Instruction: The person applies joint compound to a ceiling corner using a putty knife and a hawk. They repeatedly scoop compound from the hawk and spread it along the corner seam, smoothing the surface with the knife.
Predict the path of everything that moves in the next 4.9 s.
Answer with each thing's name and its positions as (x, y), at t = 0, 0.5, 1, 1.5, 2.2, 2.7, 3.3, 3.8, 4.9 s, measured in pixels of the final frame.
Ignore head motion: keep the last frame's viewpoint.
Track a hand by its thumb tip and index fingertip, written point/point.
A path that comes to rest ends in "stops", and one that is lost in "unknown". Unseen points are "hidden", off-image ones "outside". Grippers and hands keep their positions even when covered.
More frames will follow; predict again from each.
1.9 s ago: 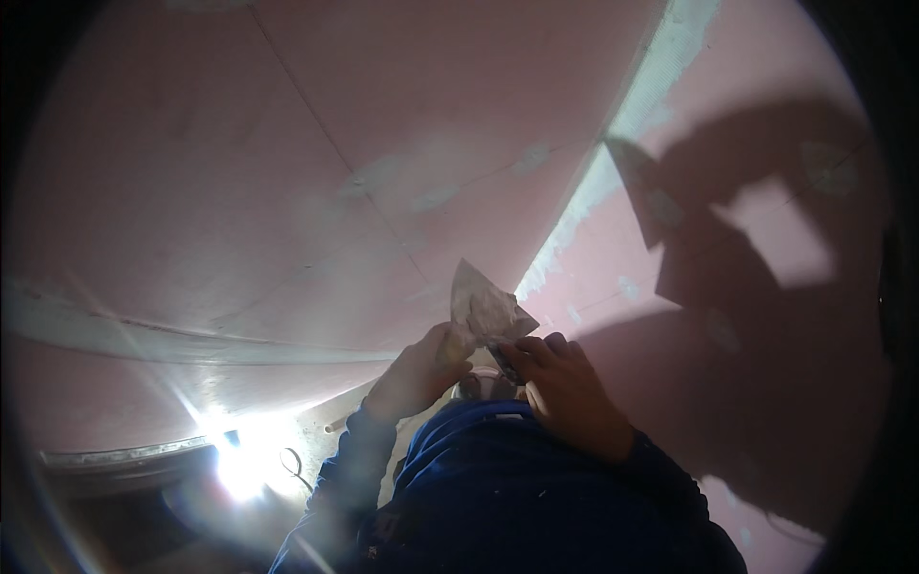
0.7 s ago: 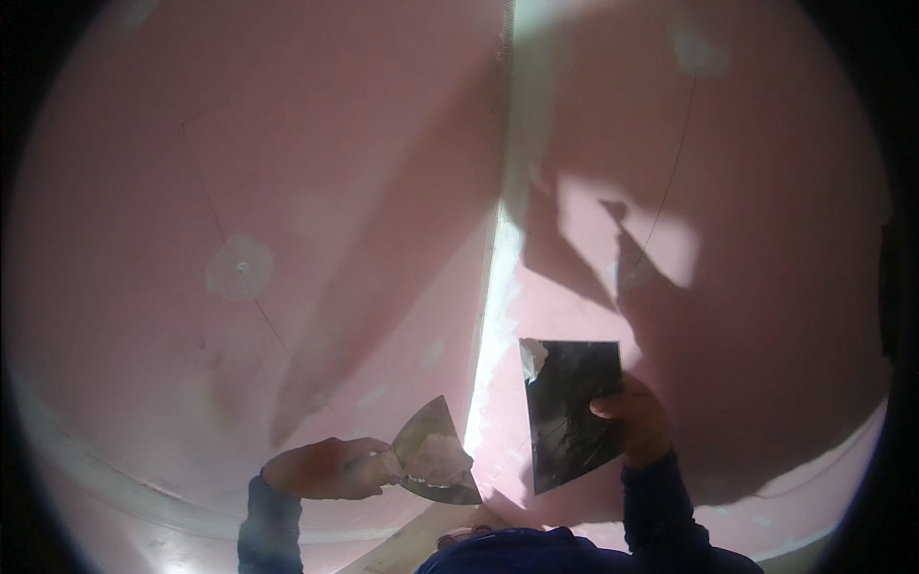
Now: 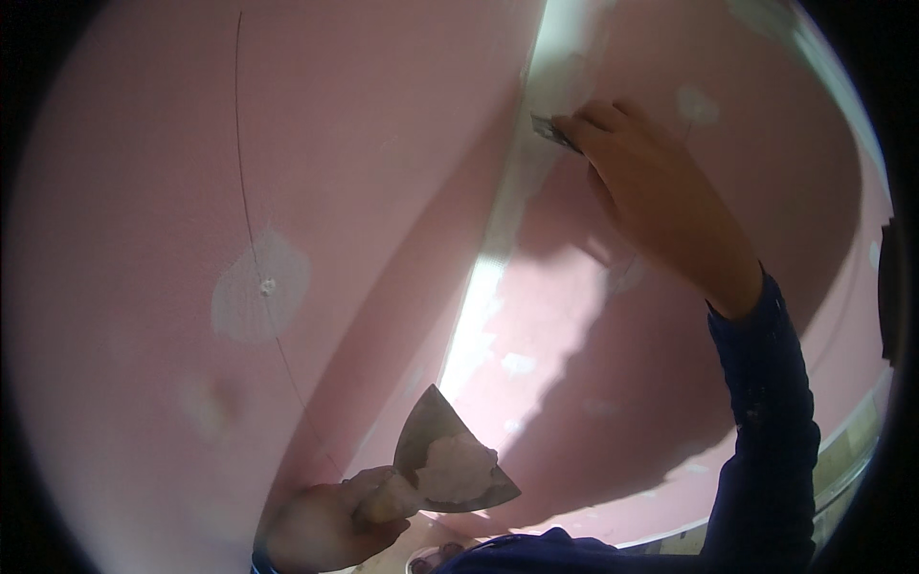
wide triangular putty knife with wooden handle: (442, 465) (432, 480) (428, 484) (424, 483) (441, 499) (441, 498) (430, 503) (399, 509) outside
dark rectangular metal scraper: (563, 136) (557, 145) (521, 259) (507, 347) (633, 79) (536, 255) (499, 373) (492, 476) (486, 376)
left hand: (405, 534)/(387, 480) (395, 554)/(377, 498) (385, 551)/(374, 499) (375, 562)/(361, 500) outside/(367, 515) outside/(373, 517) outside/(350, 529) outside/(332, 523) outside
right hand: (597, 159)/(572, 128) (557, 166)/(543, 111) (506, 272)/(510, 245) (490, 361)/(482, 329) (612, 98)/(582, 31) (524, 269)/(522, 230) (476, 387)/(469, 358) (503, 490)/(481, 459) (470, 404)/(445, 408)

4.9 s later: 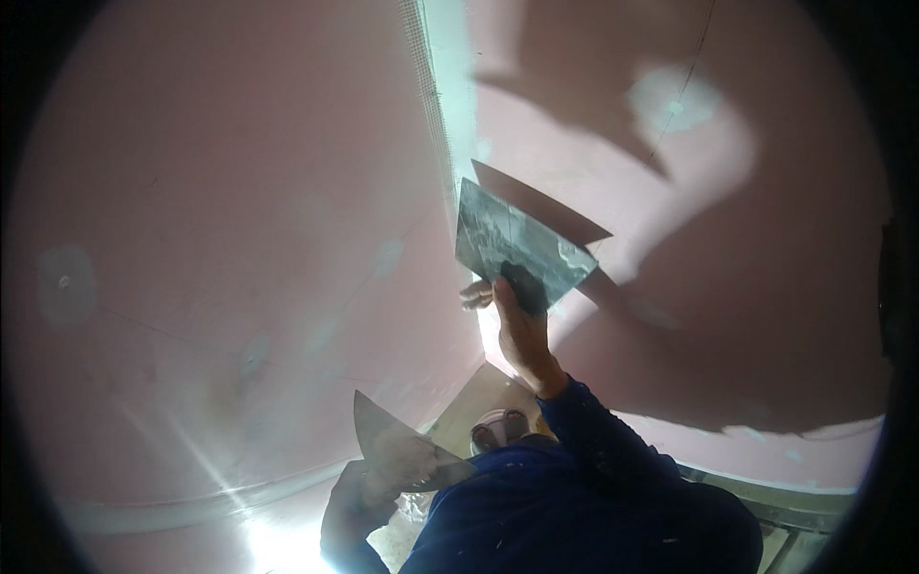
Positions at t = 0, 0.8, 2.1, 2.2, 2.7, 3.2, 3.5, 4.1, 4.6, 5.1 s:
wide triangular putty knife with wooden handle: (402, 453) (398, 458) (415, 433) (416, 436) (415, 436) (417, 409) (426, 410) (413, 415) (380, 395) (403, 355)
dark rectangular metal scraper: (517, 250) (503, 252) (501, 373) (501, 383) (487, 395) (471, 403) (492, 378) (510, 364) (522, 383) (580, 301)
left hand: (392, 503)/(375, 468) (390, 514)/(366, 477) (398, 485)/(378, 446) (395, 484)/(379, 449) (392, 483)/(383, 442) (408, 460)/(395, 424) (406, 463)/(394, 424) (392, 465)/(379, 426) (359, 442)/(353, 408) (326, 421)/(331, 353)
right hand: (495, 281)/(473, 283) (483, 280)/(467, 283) (531, 396)/(487, 397) (529, 412)/(483, 416) (515, 432)/(470, 448) (494, 431)/(463, 416) (507, 407)/(478, 387) (530, 404)/(483, 393) (551, 384)/(523, 376) (600, 307)/(581, 282)

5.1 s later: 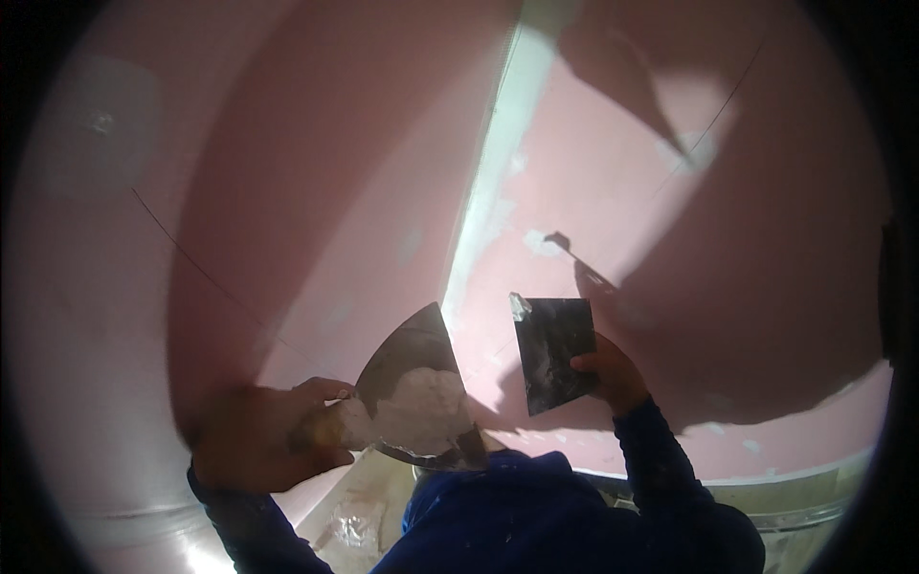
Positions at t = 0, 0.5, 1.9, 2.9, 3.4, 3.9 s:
wide triangular putty knife with wooden handle: (411, 402) (444, 425) (430, 440) (447, 462) (456, 458) (462, 463)
dark rectangular metal scraper: (554, 352) (587, 252) (559, 217) (515, 324) (590, 255) (532, 314)
left hand: (335, 465)/(337, 398) (395, 480)/(389, 428) (366, 485)/(361, 433) (392, 513)/(372, 458) (394, 516)/(390, 460) (393, 522)/(386, 462)
right hand: (574, 358)/(554, 334) (621, 289)/(599, 242) (543, 237)/(540, 197) (496, 339)/(497, 309) (560, 284)/(559, 242) (510, 326)/(506, 295)

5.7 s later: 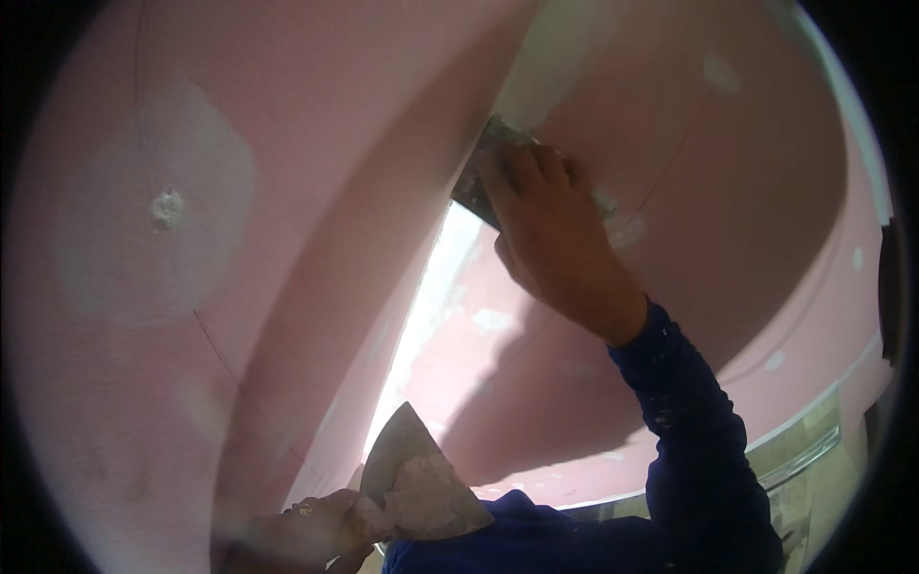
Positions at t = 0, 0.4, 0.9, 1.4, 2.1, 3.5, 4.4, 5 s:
wide triangular putty knife with wooden handle: (412, 488) (412, 492) (405, 515) (396, 510) (422, 498) (421, 497) (431, 497) (449, 513)
dark rectangular metal scraper: (520, 182) (478, 259) (438, 334) (418, 367) (561, 108) (427, 327) (538, 409) (543, 406)
left hand: (362, 544)/(349, 497) (356, 562)/(339, 507) outside/(318, 526) outside/(331, 530) (371, 573)/(339, 510) outside/(281, 513) outside/(409, 526) outside/(413, 541)
right hand: (506, 216)/(490, 150) (455, 287)/(445, 242) (414, 353)/(407, 315) (395, 389)/(390, 355) (542, 120)/(535, 69) (400, 348)/(396, 311) (552, 427)/(526, 390) (560, 432)/(539, 412)

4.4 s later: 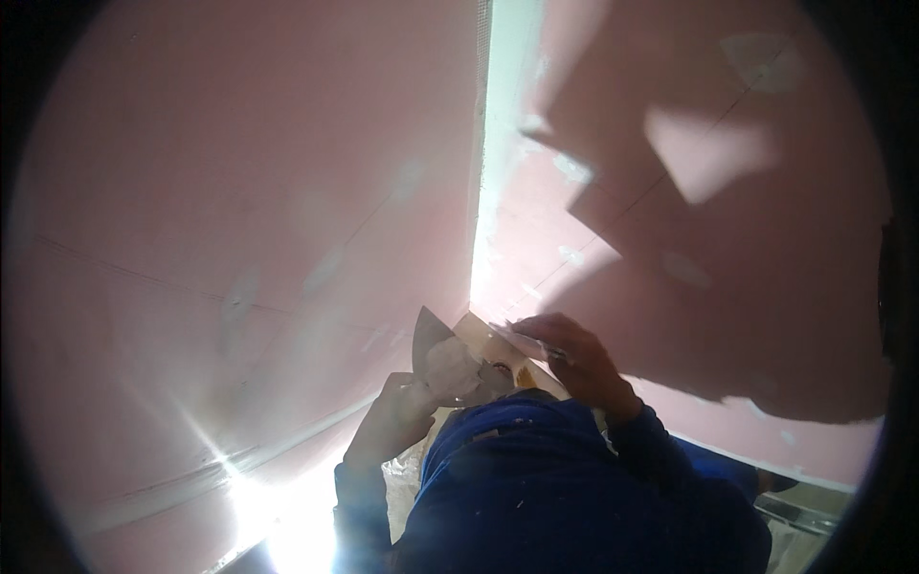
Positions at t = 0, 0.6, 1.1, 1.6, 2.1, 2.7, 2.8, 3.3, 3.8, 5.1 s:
wide triangular putty knife with wooden handle: (445, 367) (449, 382) (433, 363) (436, 367) (426, 340) (424, 325) (426, 325) (434, 321) (363, 322) (282, 323)
dark rectangular metal scraper: (526, 342) (536, 340) (525, 387) (514, 386) (525, 365) (528, 361) (516, 370) (519, 360) (555, 312) (480, 269)
left hand: (430, 423)/(421, 380) (426, 430)/(419, 390) (410, 416)/(399, 377) (404, 415)/(400, 372) (403, 398)/(394, 359) (420, 383)/(400, 348) (424, 381)/(404, 348) (431, 385)/(406, 347) (302, 400)/(301, 327) (252, 367)/(234, 302)
right hand: (534, 359)/(519, 324) (546, 365)/(523, 344) (549, 401)/(511, 401) (538, 398)/(498, 400) (536, 387)/(517, 366) (537, 391)/(506, 353) (538, 397)/(498, 370) (538, 371)/(508, 356) (537, 343)/(531, 321) (467, 268)/(467, 263)

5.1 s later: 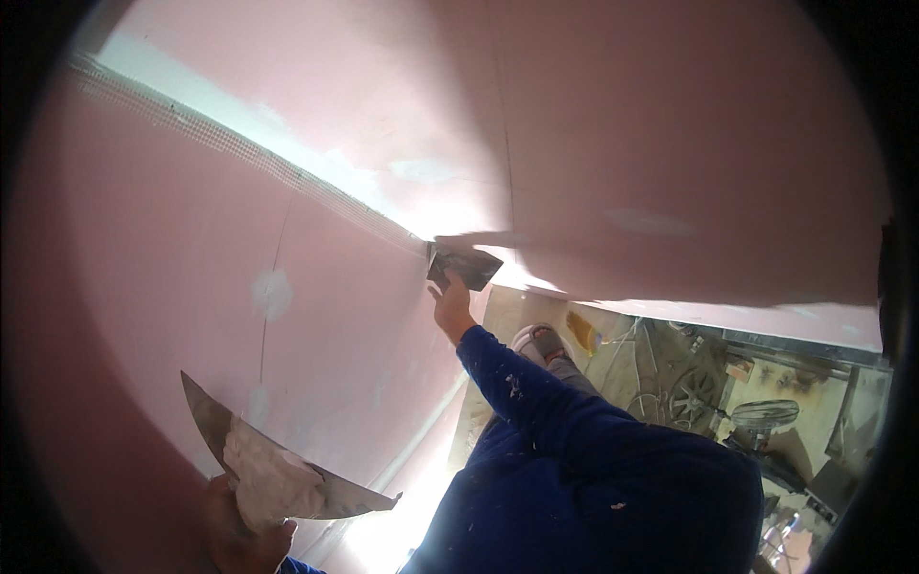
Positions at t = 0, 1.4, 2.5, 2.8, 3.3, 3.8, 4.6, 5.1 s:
wide triangular putty knife with wooden handle: (276, 468) (259, 480) (268, 486) (268, 486) (267, 483) (270, 472) (411, 459) (449, 417)
dark rectangular metal scraper: (462, 265) (456, 297) (465, 262) (470, 283) (467, 268) (455, 259) (570, 345) (574, 427)
left hand: (272, 522)/(228, 471) (275, 529)/(231, 486) (282, 530)/(242, 486) (279, 528)/(239, 487) (269, 523)/(232, 483) (277, 522)/(244, 479) (422, 520)/(386, 486) (470, 479)/(432, 452)
right hand: (448, 272)/(447, 265) (431, 298)/(433, 292) (448, 254)/(448, 251) (456, 276)/(455, 273) (451, 266)/(452, 261) (432, 254)/(432, 249) (563, 379)/(542, 367) (588, 418)/(540, 428)

